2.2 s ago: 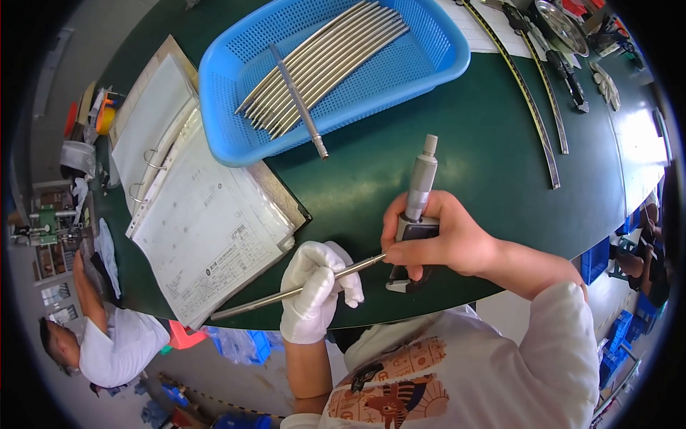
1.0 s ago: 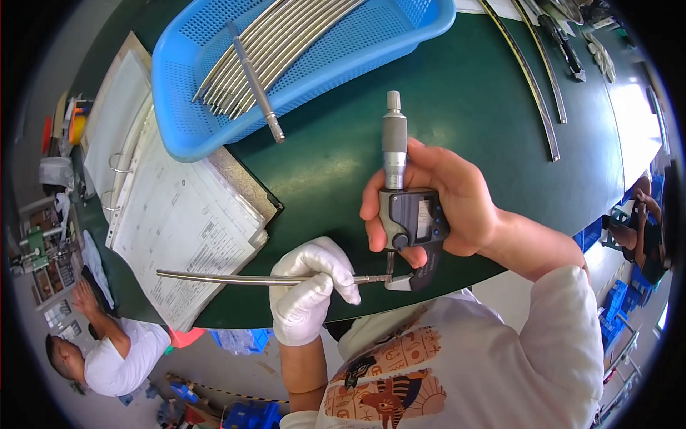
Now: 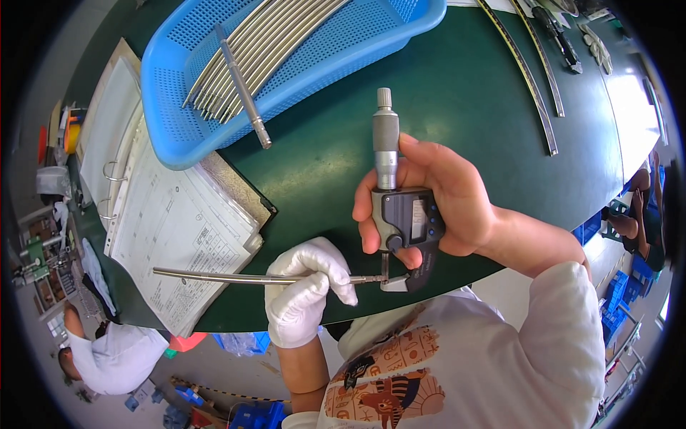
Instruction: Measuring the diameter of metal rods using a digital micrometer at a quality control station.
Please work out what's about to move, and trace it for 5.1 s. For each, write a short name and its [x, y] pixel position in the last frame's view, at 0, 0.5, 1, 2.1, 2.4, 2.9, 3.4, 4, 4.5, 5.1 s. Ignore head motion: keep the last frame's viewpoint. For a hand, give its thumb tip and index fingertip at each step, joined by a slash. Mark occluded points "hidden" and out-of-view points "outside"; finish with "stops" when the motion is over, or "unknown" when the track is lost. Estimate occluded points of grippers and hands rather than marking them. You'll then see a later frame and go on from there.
digital micrometer: [398, 202] [397, 201] [396, 203] [394, 203] [394, 204] [396, 202] [396, 203] [397, 206] [391, 200] [415, 206]
steel rod: [268, 280] [268, 280] [269, 282] [277, 282] [279, 282] [279, 282] [280, 282] [281, 286] [269, 281] [275, 271]

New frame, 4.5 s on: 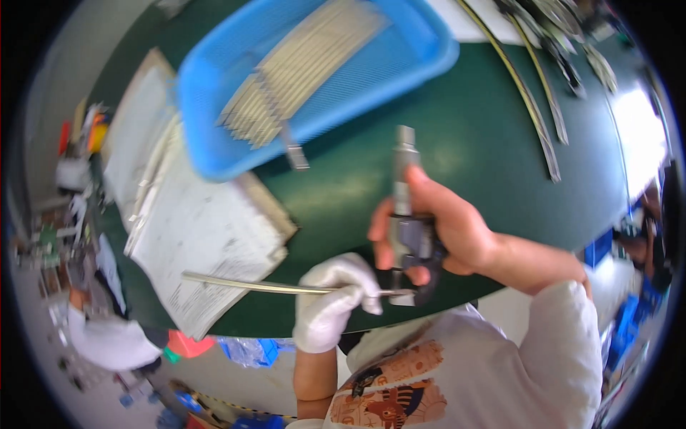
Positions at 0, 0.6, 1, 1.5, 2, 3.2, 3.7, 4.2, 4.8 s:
digital micrometer: [409, 225] [430, 231] [412, 229] [421, 224] stops
left hand: [356, 290]/[370, 290] [374, 271]/[386, 269] [344, 287]/[353, 280] [336, 281]/[345, 280] [341, 284]/[350, 283] [342, 290]/[350, 286] stops
right hand: [416, 161]/[379, 238] [421, 264]/[415, 243] [398, 268]/[394, 244] [433, 162]/[389, 227] [436, 155]/[387, 234] [433, 155]/[382, 237] [432, 157]/[383, 237] [424, 167]/[385, 241] [430, 155]/[384, 242]

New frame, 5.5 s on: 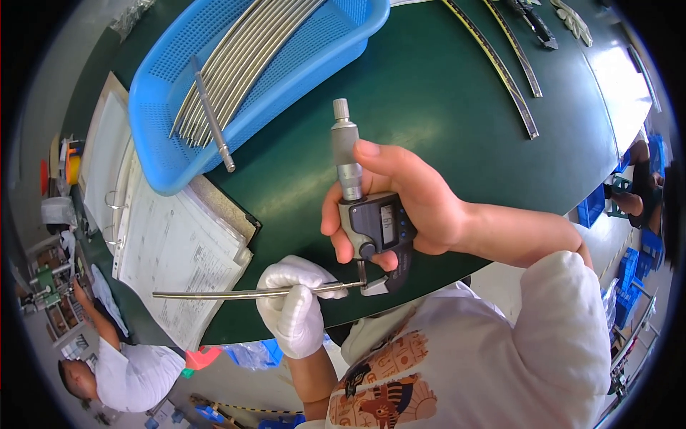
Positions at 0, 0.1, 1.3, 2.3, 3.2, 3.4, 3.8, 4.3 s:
steel rod: [256, 293] [257, 293] [259, 293] [261, 294] [268, 291] [269, 293] [274, 292] [234, 287]
left hand: [302, 287]/[312, 280] [303, 287]/[313, 280] [310, 288]/[319, 281] [313, 290]/[320, 282] [266, 283]/[300, 285] [270, 285]/[304, 285] [277, 283]/[310, 283] [245, 276]/[277, 292]

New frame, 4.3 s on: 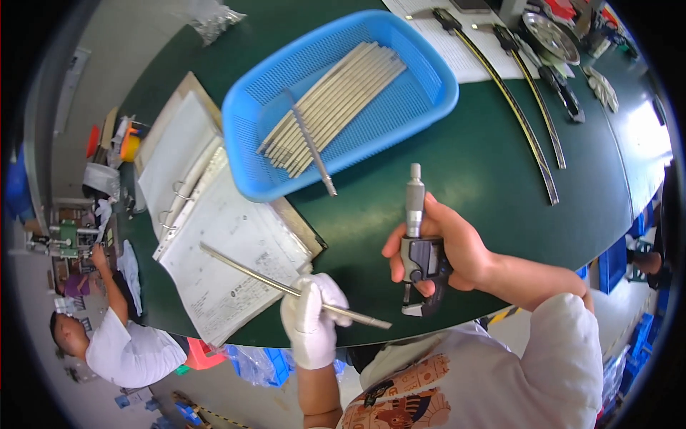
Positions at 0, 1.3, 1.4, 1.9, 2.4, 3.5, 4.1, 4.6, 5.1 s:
steel rod: [292, 291] [278, 164] stops
steel rod: [310, 142] [209, 154] [203, 223] [299, 291] [306, 293] [307, 289] [308, 292] stops
left hand: [307, 283]/[327, 303] [206, 138]/[210, 183] [193, 188]/[211, 229] [296, 281]/[321, 291] [300, 286]/[334, 294] [305, 280]/[336, 289] [303, 281]/[336, 291] [305, 281]/[336, 291] [310, 282]/[339, 292]
right hand: [427, 194]/[390, 255] [423, 204]/[388, 254] [425, 204]/[390, 253] [432, 187]/[392, 241] [433, 195]/[391, 251] [434, 193]/[388, 252] [422, 195]/[391, 258] [426, 192]/[387, 255] [423, 193]/[392, 260]

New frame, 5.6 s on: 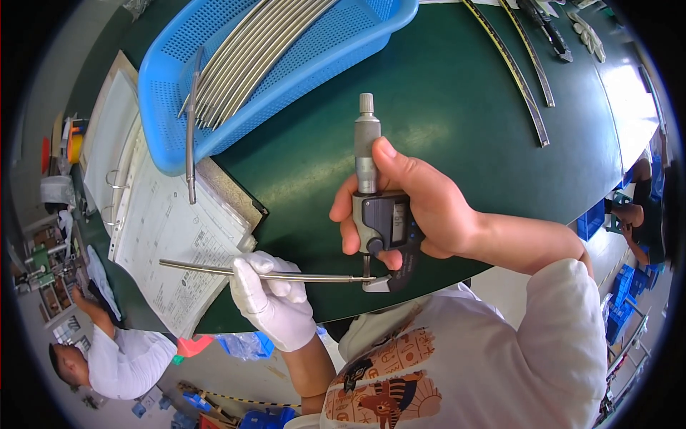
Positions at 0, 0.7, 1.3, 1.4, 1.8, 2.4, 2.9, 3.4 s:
left hand: [227, 266]/[264, 268] [233, 267]/[270, 272] [234, 268]/[269, 272] [234, 269]/[270, 272] [236, 268]/[270, 271] [238, 268]/[272, 271] [242, 268]/[274, 270] [230, 261]/[264, 270]

